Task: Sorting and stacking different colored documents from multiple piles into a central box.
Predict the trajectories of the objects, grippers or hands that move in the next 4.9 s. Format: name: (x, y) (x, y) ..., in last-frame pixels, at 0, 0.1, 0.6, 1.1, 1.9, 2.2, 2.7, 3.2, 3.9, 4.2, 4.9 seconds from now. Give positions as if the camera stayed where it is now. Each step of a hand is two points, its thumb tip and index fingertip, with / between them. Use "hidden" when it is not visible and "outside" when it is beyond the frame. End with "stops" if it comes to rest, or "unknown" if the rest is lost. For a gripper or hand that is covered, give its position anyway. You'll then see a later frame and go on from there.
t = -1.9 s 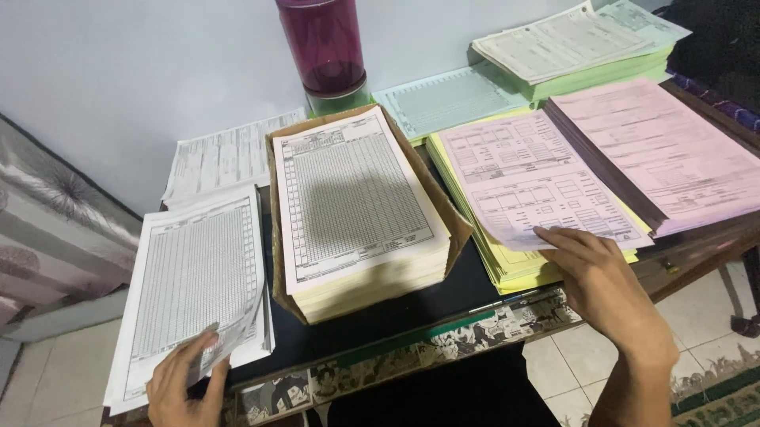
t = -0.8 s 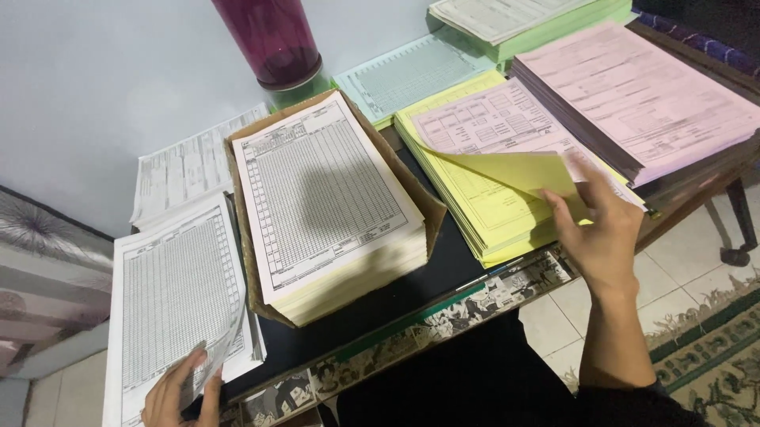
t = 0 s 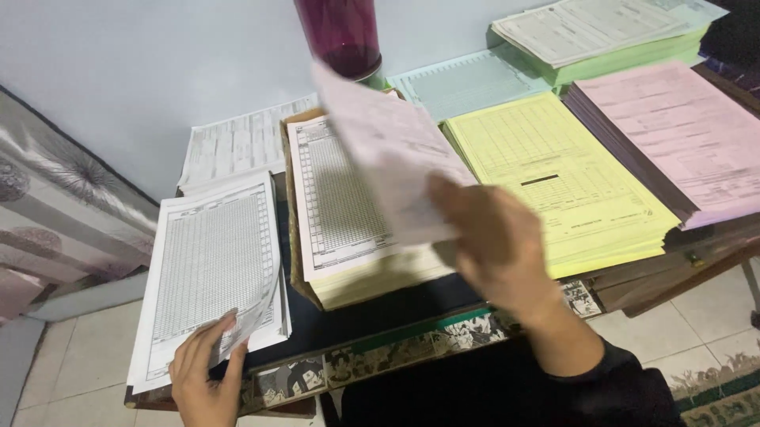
pink form with yellow sheet behind it: (398, 154) (381, 180) (362, 183) (363, 178) (424, 176) hidden hidden hidden hidden hidden hidden
white form with dense grid: (214, 270) (213, 270) (210, 273) (210, 271) (338, 181) (372, 183) (365, 181) stops
left hand: (243, 341)/(233, 318) (245, 342)/(234, 318) (244, 345)/(232, 319) (235, 339)/(233, 315) (368, 267)/(380, 219) (442, 270)/(427, 216) (356, 272)/(267, 249) (338, 265)/(244, 277) (273, 312)/(241, 288) (221, 353)/(206, 324) (208, 360)/(197, 348)
right hand: (462, 218)/(449, 191) (395, 238)/(394, 209) (372, 287)/(335, 255) (382, 272)/(373, 237) (459, 248)/(468, 214) (461, 252)/(472, 206) (453, 238)/(497, 184) (438, 247)/(467, 196) (586, 225)/(625, 186) unknown

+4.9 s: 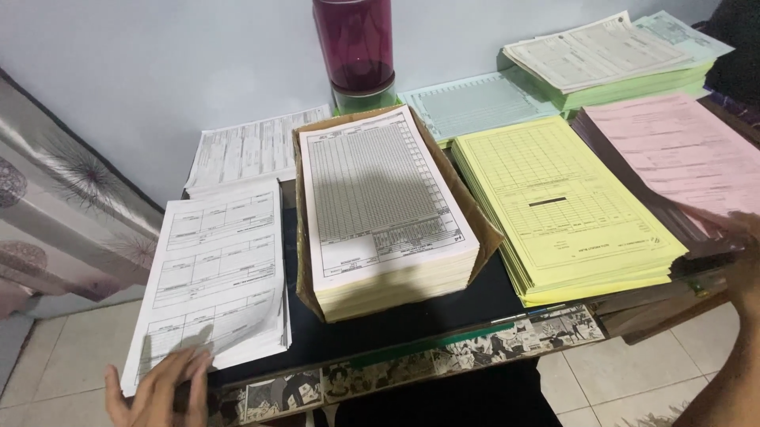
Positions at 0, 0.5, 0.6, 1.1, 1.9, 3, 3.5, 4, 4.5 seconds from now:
pink form with three sections: (683, 154) (697, 156) (697, 161) (645, 172) (554, 173) (545, 187) (542, 192) (534, 169) (534, 148)
yellow form with black bar: (556, 199) (556, 199) (556, 199) (556, 199) (556, 199) (543, 243) (539, 241) (571, 216) (572, 193)
left hand: (207, 366)/(197, 353) (220, 349)/(198, 332) (223, 343)/(206, 330) (215, 334)/(222, 327) (217, 354)/(220, 328) stops
right hand: (717, 235)/(730, 217) (750, 234)/(747, 227) (738, 238)/(740, 219) (662, 245)/(640, 208) (603, 258)/(586, 260) (609, 270)/(594, 251) (600, 265)/(605, 257) (611, 247)/(640, 227) (632, 223)/(632, 224)

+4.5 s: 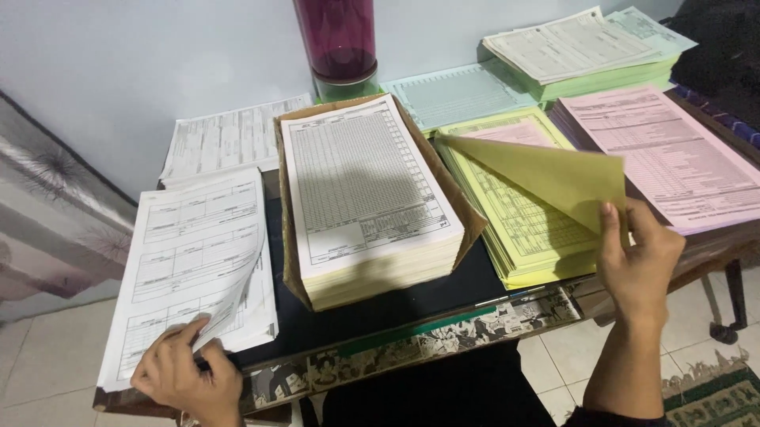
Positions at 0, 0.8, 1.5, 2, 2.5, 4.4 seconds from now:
pink form with three sections: (517, 134) (370, 189) (363, 185) (382, 183) hidden hidden
white form with three tables: (192, 270) (192, 268) (189, 268) (280, 180) (372, 184) (373, 178)
left hand: (198, 344)/(204, 320) (201, 348)/(207, 324) (176, 345)/(171, 331) (278, 265)/(281, 249) (420, 267)/(420, 229) (211, 393)/(220, 303)
right hand: (607, 207)/(607, 208) (394, 252)/(359, 248) (398, 270)/(390, 242) (471, 255)/(478, 234) (455, 257)/(480, 208) unknown

